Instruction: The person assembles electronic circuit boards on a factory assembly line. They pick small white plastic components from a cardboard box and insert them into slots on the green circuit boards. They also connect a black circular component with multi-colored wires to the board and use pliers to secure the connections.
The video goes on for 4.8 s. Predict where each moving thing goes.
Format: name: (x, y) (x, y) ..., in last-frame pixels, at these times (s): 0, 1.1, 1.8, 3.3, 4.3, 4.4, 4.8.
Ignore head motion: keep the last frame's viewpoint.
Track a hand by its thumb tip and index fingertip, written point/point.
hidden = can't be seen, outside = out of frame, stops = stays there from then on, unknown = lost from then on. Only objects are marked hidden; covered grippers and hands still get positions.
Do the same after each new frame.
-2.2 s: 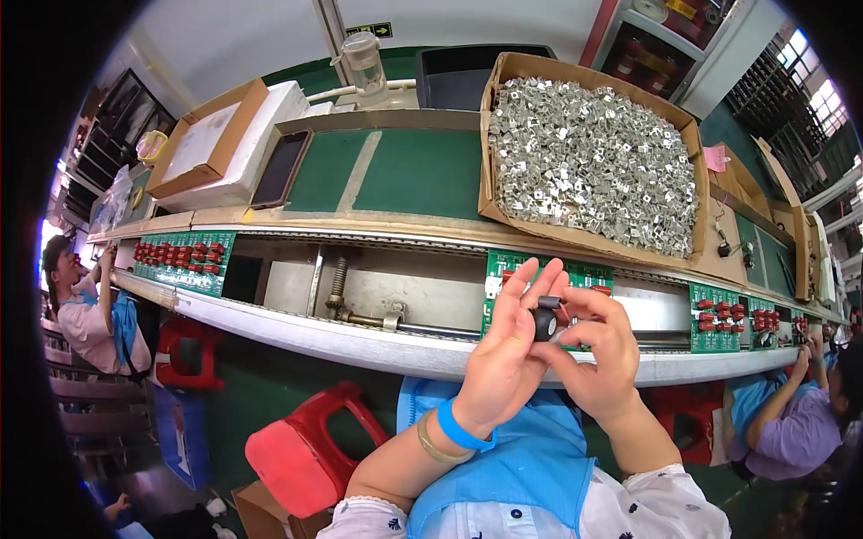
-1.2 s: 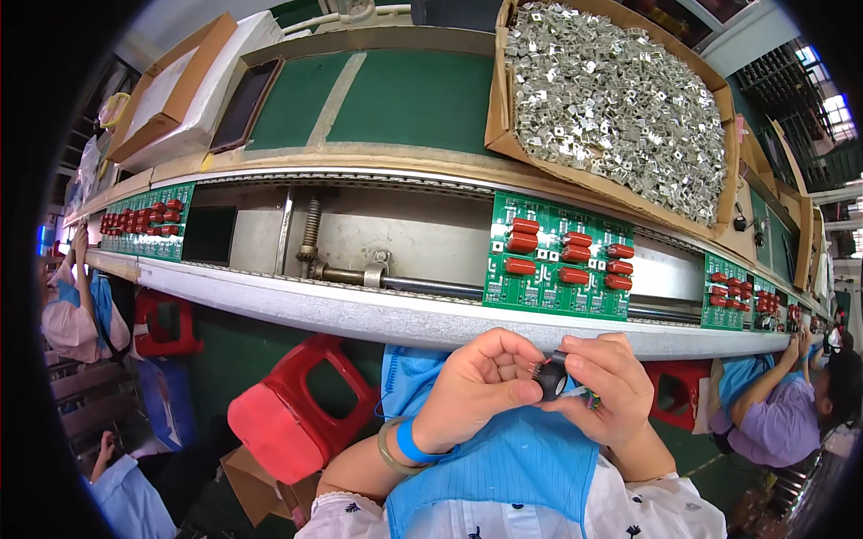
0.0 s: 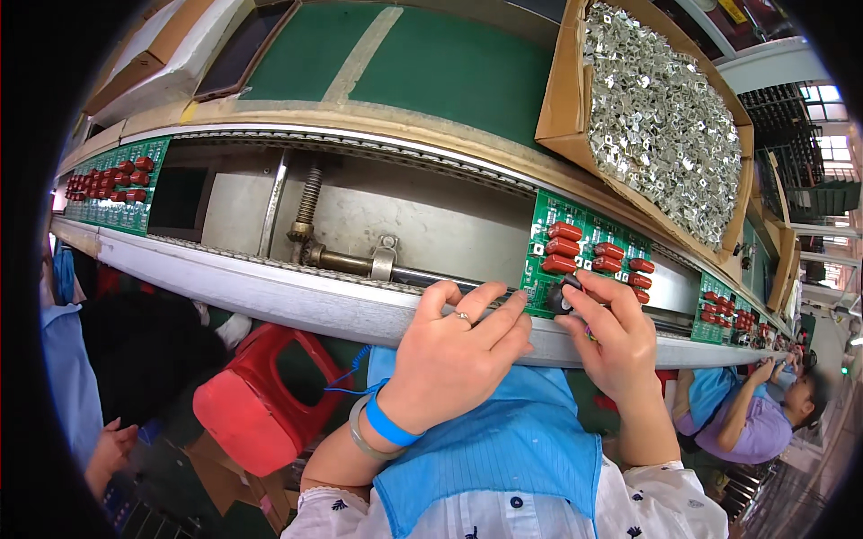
black round component with multicolored wires: (562, 296) (571, 300) (553, 298) (615, 292) (650, 316) stops
left hand: (517, 348)/(519, 325) (524, 351)/(520, 323) (517, 344)/(521, 321) (511, 318)/(510, 290) (492, 333)/(482, 279) (509, 337)/(501, 283) (576, 336)/(584, 297)
right hand: (564, 318)/(569, 289) (568, 319)/(566, 292) (564, 331)/(565, 280) (546, 375)/(557, 331) (548, 399)/(556, 387) (546, 403)/(554, 391) (607, 401)/(619, 397)

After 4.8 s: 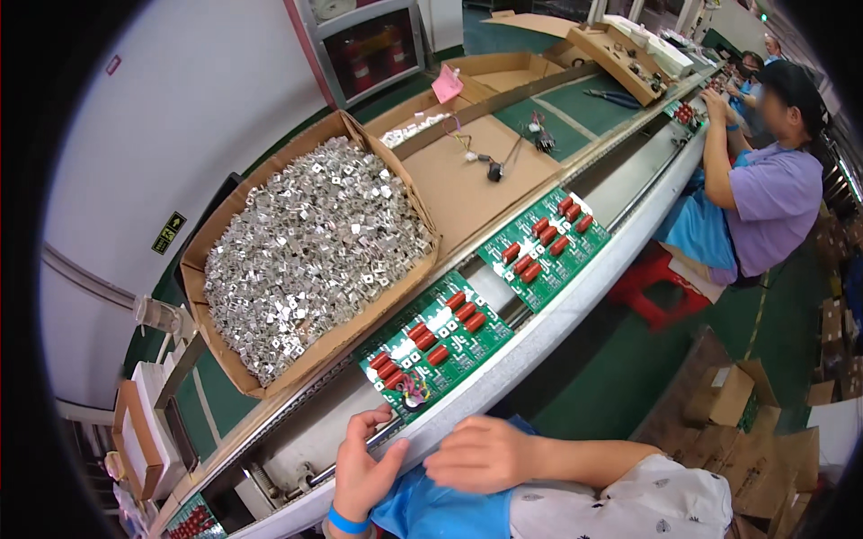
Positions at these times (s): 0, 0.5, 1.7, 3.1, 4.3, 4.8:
black round component with multicolored wires: (495, 172) (491, 171) (392, 441) (461, 368) (462, 361) (461, 360)
left hand: (405, 444)/(383, 418) (399, 440)/(380, 416) (395, 442)/(393, 391) (420, 405)/(412, 397) (419, 413)/(415, 397) (422, 417)/(417, 396)
right hand: (444, 479)/(445, 473) (487, 178)/(489, 161) (408, 481)/(381, 463) (488, 378)/(459, 370) (488, 366)/(458, 361) (486, 366)/(459, 362)

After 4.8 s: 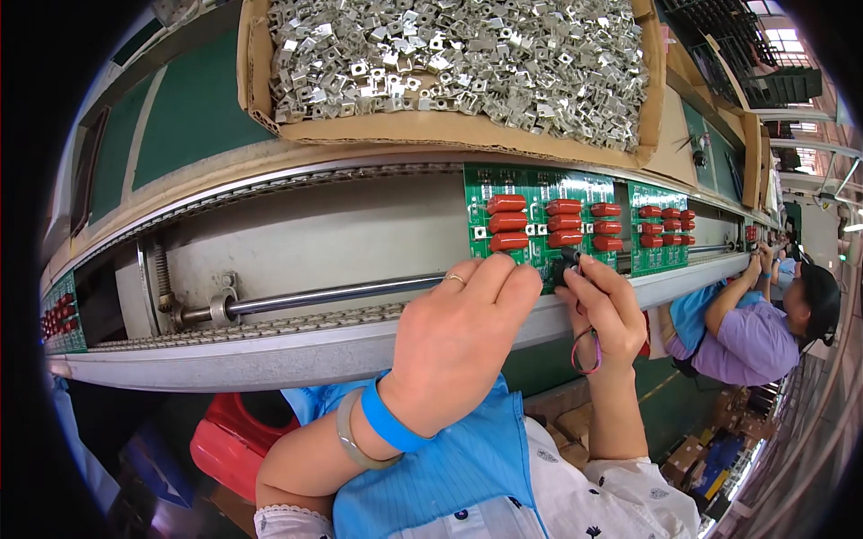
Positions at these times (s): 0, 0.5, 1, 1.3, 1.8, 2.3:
black round component with multicolored wires: (564, 268) (558, 268) (571, 271) (555, 274) (550, 275) (545, 276)
left hand: (496, 307)/(521, 281) (496, 306)/(521, 282) (535, 314)/(571, 271) (532, 300)/(560, 276) stops
right hand: (572, 291)/(570, 272) (564, 288)/(568, 272) (563, 309)/(585, 286) (552, 317)/(568, 292) (557, 316)/(569, 291) (561, 313)/(568, 297)

